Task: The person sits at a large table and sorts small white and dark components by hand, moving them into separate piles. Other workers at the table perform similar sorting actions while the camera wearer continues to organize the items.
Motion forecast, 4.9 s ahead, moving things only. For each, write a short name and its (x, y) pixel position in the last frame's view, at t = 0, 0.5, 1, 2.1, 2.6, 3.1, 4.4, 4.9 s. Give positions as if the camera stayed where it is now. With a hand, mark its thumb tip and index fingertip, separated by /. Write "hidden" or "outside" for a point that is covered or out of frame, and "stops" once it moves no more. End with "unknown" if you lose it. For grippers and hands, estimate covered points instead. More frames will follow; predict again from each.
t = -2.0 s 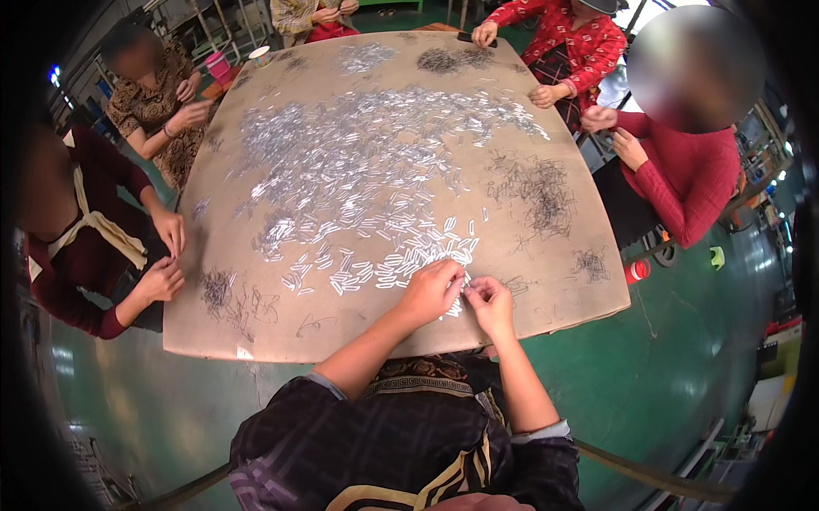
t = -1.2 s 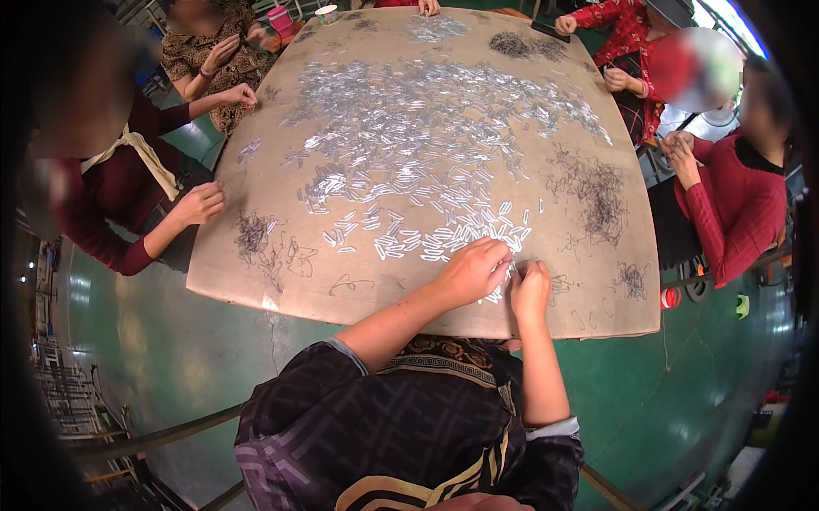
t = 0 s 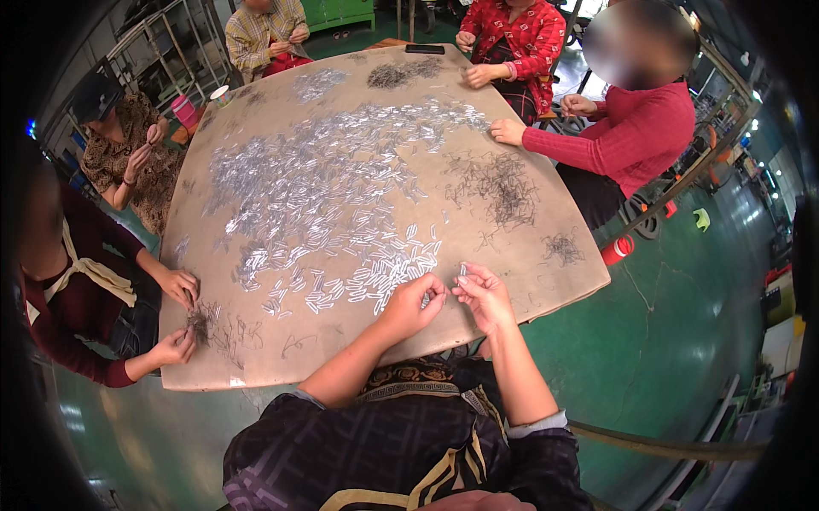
chain of small metal plates and wire hooks: (447, 291) (459, 283) (489, 304) (489, 348) (488, 353) (485, 349) (477, 366) (480, 367)
left hand: (442, 298)/(442, 292) (452, 297)/(448, 293) (428, 279)/(417, 255) (476, 274)/(473, 274) (472, 275)/(470, 273) (479, 334)/(475, 332) (471, 363)/(473, 358) (470, 370)/(471, 366)
right hand: (461, 278)/(460, 271) (460, 283)/(459, 279) (491, 308)/(492, 304) (490, 355)/(492, 351) (489, 360)/(492, 352) (488, 358)/(491, 352) (480, 370)/(483, 360) (461, 312)/(457, 303)

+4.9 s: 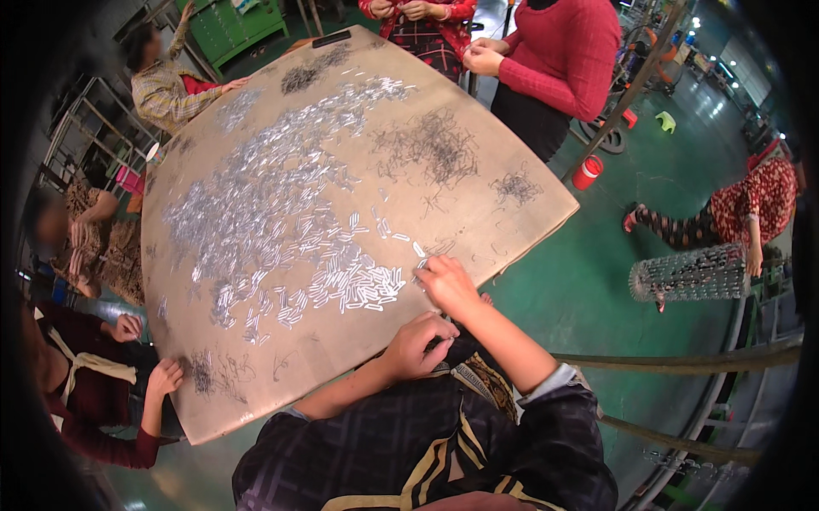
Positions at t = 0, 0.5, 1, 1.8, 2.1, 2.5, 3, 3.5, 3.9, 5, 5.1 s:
chain of small metal plates and wire hooks: (456, 336) (456, 333) (462, 311) (464, 316) (460, 318) (458, 318) (455, 317) (461, 316) (456, 318) (451, 327) (452, 329)
left hand: (447, 341)/(445, 338) (445, 338)/(443, 334) (457, 327)/(454, 321) (436, 269)/(437, 264) (443, 242)/(443, 239) (441, 236)/(439, 234) (441, 237)/(439, 236) (451, 296)/(448, 294) (451, 315)/(451, 311) (442, 336)/(442, 333) (444, 337)/(443, 336)
right hand: (427, 284)/(421, 276) (423, 270)/(422, 267) (466, 295)/(463, 291) (469, 322)/(471, 317) (463, 323)/(464, 321) (461, 322)/(462, 314) (459, 324)/(460, 316) (464, 323)/(466, 316) (461, 325)/(463, 317) (440, 276)/(435, 270) (437, 273)/(436, 271)

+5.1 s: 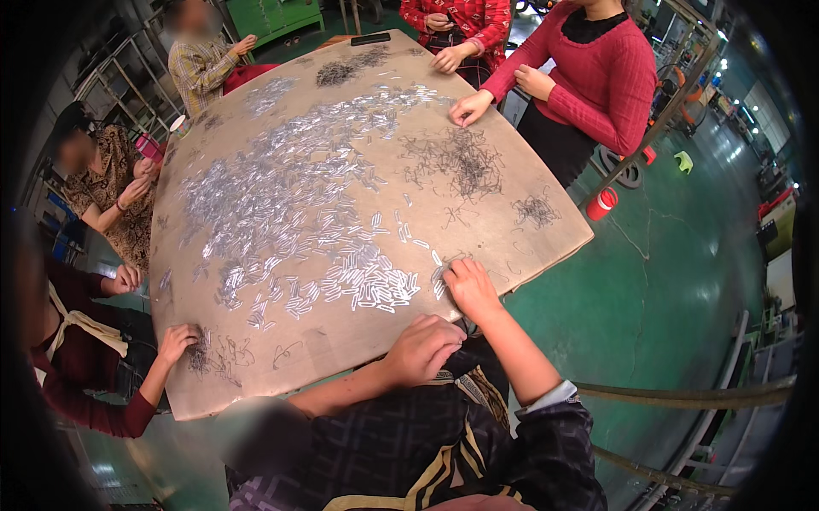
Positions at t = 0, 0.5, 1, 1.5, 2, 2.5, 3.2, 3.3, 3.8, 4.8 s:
chain of small metal plates and wire hooks: (463, 339) (466, 338) (474, 326) (475, 336) (474, 345) (484, 336) (473, 331) (471, 332) (474, 331) (462, 334)
left hand: (454, 345)/(454, 344) (457, 344)/(459, 339) (462, 336)/(462, 331) (465, 342)/(466, 337) (465, 352)/(466, 342) (447, 277)/(453, 271) (460, 319)/(460, 317) (463, 330)/(464, 327) (459, 337)/(461, 332) (458, 343)/(458, 338)
right hand: (451, 283)/(450, 281) (454, 282)/(455, 279) (479, 325)/(480, 320) (482, 338)/(481, 333) (482, 347)/(484, 341) (489, 340)/(490, 336) (477, 337)/(479, 332) (475, 339)/(476, 334) (479, 335)/(479, 328) (455, 298)/(456, 291)

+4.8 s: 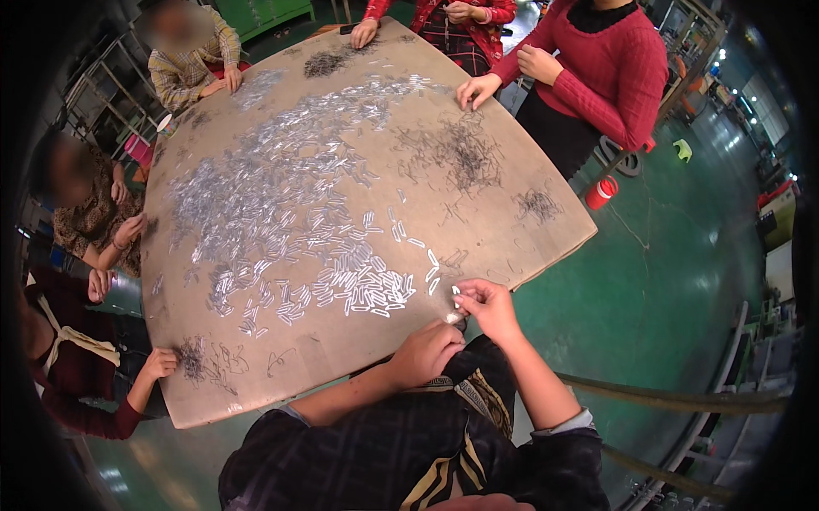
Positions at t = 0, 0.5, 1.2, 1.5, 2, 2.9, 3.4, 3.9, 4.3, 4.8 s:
left hand: (457, 348)/(456, 342) (460, 343)/(457, 337) (441, 328)/(441, 312) (425, 314)/(412, 280) (448, 284)/(449, 276) (455, 326)/(456, 323) (456, 344)/(459, 340) (461, 355)/(463, 351) (458, 342)/(459, 337) (455, 336)/(454, 331)
right hand: (452, 300)/(453, 291) (468, 328)/(468, 319) (471, 335)/(472, 328) (470, 334)/(471, 327) (471, 334)/(471, 325) (462, 336)/(469, 313) (460, 312)/(464, 299) (450, 292)/(454, 292) (462, 316)/(462, 307) (470, 330)/(469, 322)

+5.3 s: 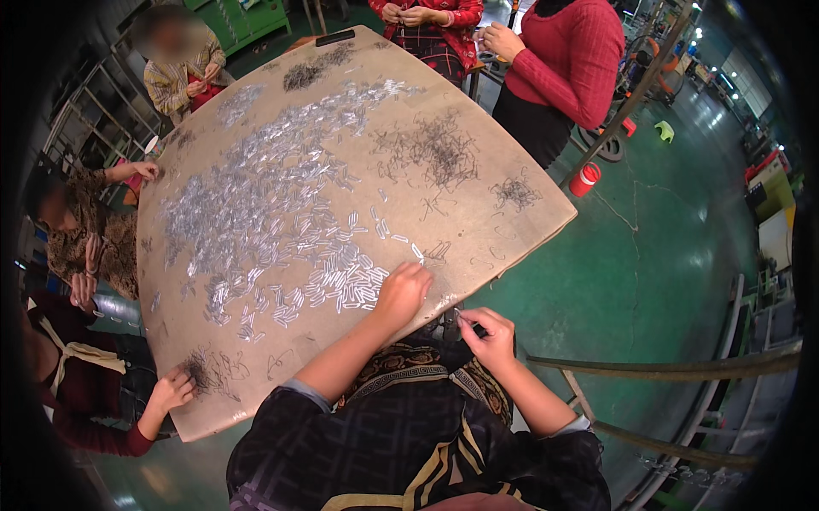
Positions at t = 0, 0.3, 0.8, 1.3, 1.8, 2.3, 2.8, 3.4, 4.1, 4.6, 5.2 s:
chain of small metal plates and wire hooks: (456, 314) (455, 316) (452, 314) (448, 317) (446, 321) (446, 322) (446, 334) (446, 315) (455, 312) stops
left hand: (428, 285)/(429, 281) (434, 271)/(432, 268) (442, 302)/(442, 299) (440, 318)/(442, 314) (439, 318)/(441, 316) (439, 332)/(441, 329) (440, 339)/(441, 337) (440, 325)/(440, 320) (432, 285)/(432, 279) (441, 263)/(442, 259) (437, 286)/(438, 282)
right hand: (461, 321)/(461, 314) (460, 323)/(459, 316) (459, 322)/(458, 316) (453, 325)/(452, 318) (450, 329)/(451, 322) (447, 310)/(446, 301) (424, 300)/(423, 296) (451, 318)/(451, 311) (461, 318)/(461, 312) stops

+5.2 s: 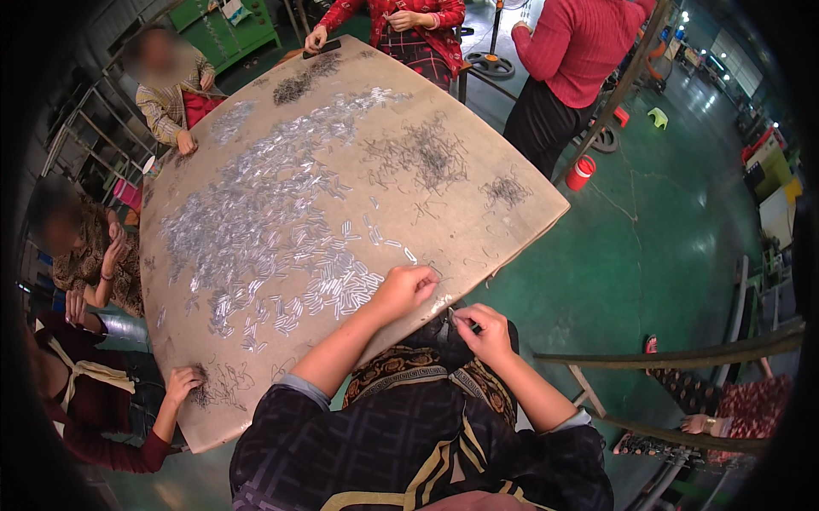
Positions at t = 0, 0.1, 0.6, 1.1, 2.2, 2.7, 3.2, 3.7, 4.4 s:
chain of small metal plates and wire hooks: (450, 313) (450, 313) (449, 312) (447, 319) (446, 329) (452, 317) stops
left hand: (432, 288)/(433, 284) (438, 300)/(439, 296) (442, 317)/(441, 313) (443, 317)/(441, 314) (438, 335)/(439, 331) (445, 327)/(444, 323) (447, 324)/(447, 319) (433, 294)/(436, 284) (431, 263)/(430, 260)
right hand: (457, 321)/(457, 316) (457, 320)/(457, 315) (454, 320)/(454, 314) (450, 324)/(451, 318) (429, 293)/(424, 287) (455, 303)/(457, 301) (464, 316)/(465, 309) (466, 320)/(467, 315) (461, 324)/(463, 319)

